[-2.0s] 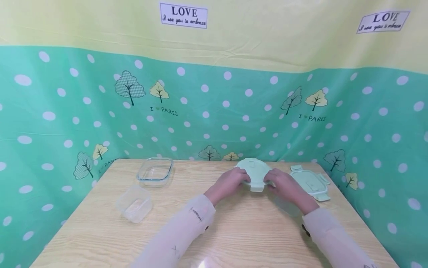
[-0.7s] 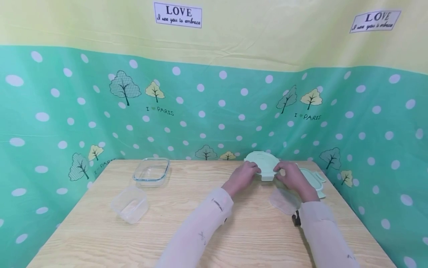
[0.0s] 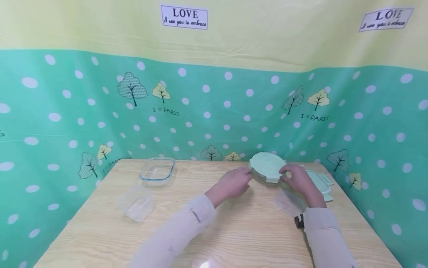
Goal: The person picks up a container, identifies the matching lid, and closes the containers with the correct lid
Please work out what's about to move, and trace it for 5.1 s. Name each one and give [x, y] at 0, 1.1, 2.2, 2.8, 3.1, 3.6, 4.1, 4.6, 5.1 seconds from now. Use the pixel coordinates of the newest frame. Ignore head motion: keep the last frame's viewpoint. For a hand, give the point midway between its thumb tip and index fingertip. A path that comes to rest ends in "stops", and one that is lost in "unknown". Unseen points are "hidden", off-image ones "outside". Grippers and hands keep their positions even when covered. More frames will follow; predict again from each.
small translucent plastic container: [136, 204] hidden [139, 203] [152, 194] [163, 191] [180, 188] [201, 185] [222, 188] [231, 193]
left hand: [248, 183] [170, 186] [132, 201] [147, 192] [159, 190] [178, 186] [200, 184] [220, 185] [228, 192]

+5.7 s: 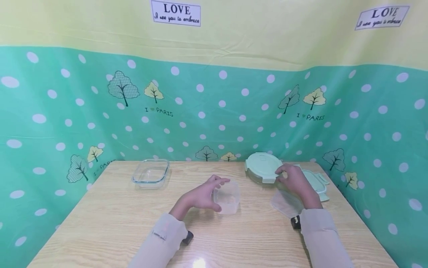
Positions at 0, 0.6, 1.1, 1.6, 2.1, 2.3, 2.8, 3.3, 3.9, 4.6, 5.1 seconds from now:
small translucent plastic lid: [286, 203] [286, 203] [286, 203] [286, 203] [287, 204] [287, 203] [286, 199] [275, 188] [252, 174] [235, 170] [226, 169]
left hand: [223, 196] [221, 196] [221, 197] [221, 197] [221, 197] [221, 197] [221, 197] [221, 197] [221, 197] [219, 179] [213, 169]
right hand: [275, 177] [277, 176] [285, 177] [293, 193] [291, 197] [291, 197] [291, 189] [281, 178] [261, 168] [246, 169] [237, 168]

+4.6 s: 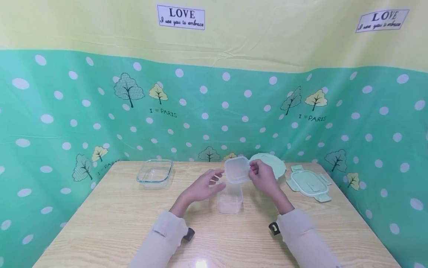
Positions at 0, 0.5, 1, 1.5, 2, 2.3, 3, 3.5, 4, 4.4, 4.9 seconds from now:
small translucent plastic lid: [237, 170] [230, 168] [228, 171] [227, 172] [228, 176] [228, 182] [229, 187] [230, 190] [229, 191] [229, 191] [230, 187]
left hand: [222, 179] [216, 168] [215, 171] [214, 171] [214, 178] [214, 186] [214, 193] [215, 196] [213, 198] [221, 204] [222, 199]
right hand: [248, 169] [240, 168] [236, 169] [237, 170] [237, 179] [238, 185] [240, 192] [241, 196] [241, 198] [233, 202] [234, 199]

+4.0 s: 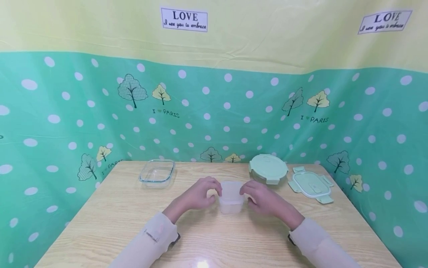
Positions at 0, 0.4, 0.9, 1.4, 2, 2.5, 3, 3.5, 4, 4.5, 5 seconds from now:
small translucent plastic container: [231, 201] [231, 201] [231, 197] [234, 190] [238, 180] [239, 175] stops
small translucent plastic lid: [231, 191] [231, 192] [231, 188] [234, 179] [237, 170] [239, 166] stops
left hand: [214, 198] [223, 204] [224, 199] [227, 190] [231, 179] [233, 174] [229, 172] [197, 168] [162, 165] [141, 168] [139, 172]
right hand: [243, 198] [235, 202] [235, 199] [237, 190] [241, 180] [242, 174] stops

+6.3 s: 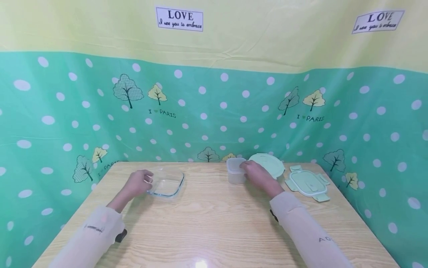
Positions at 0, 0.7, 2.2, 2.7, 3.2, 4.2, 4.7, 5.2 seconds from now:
square glass container: [166, 185] [182, 192] [212, 206] [218, 207] stops
square mint green lid with flaps: [308, 183] [308, 183] [308, 183] [308, 183] [307, 183] [311, 173] [313, 168] [298, 147]
left hand: [146, 183] [162, 192] [193, 206] [198, 207] stops
right hand: [241, 172] [241, 171] [283, 167] [312, 174] [323, 189] unknown

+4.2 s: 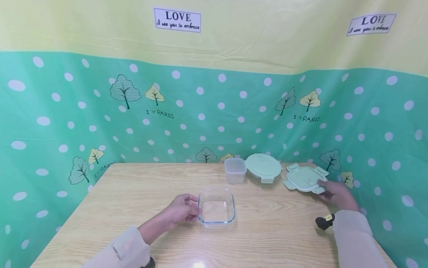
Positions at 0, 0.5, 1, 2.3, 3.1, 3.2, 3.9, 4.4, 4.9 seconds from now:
square mint green lid with flaps: [308, 173] [310, 167] [295, 147] [230, 161] [214, 182] [214, 182] [216, 190] [217, 200] [216, 203]
left hand: [197, 208] [198, 207] [197, 207] [191, 175] [192, 179] [192, 179] [194, 185] [194, 194] [193, 197]

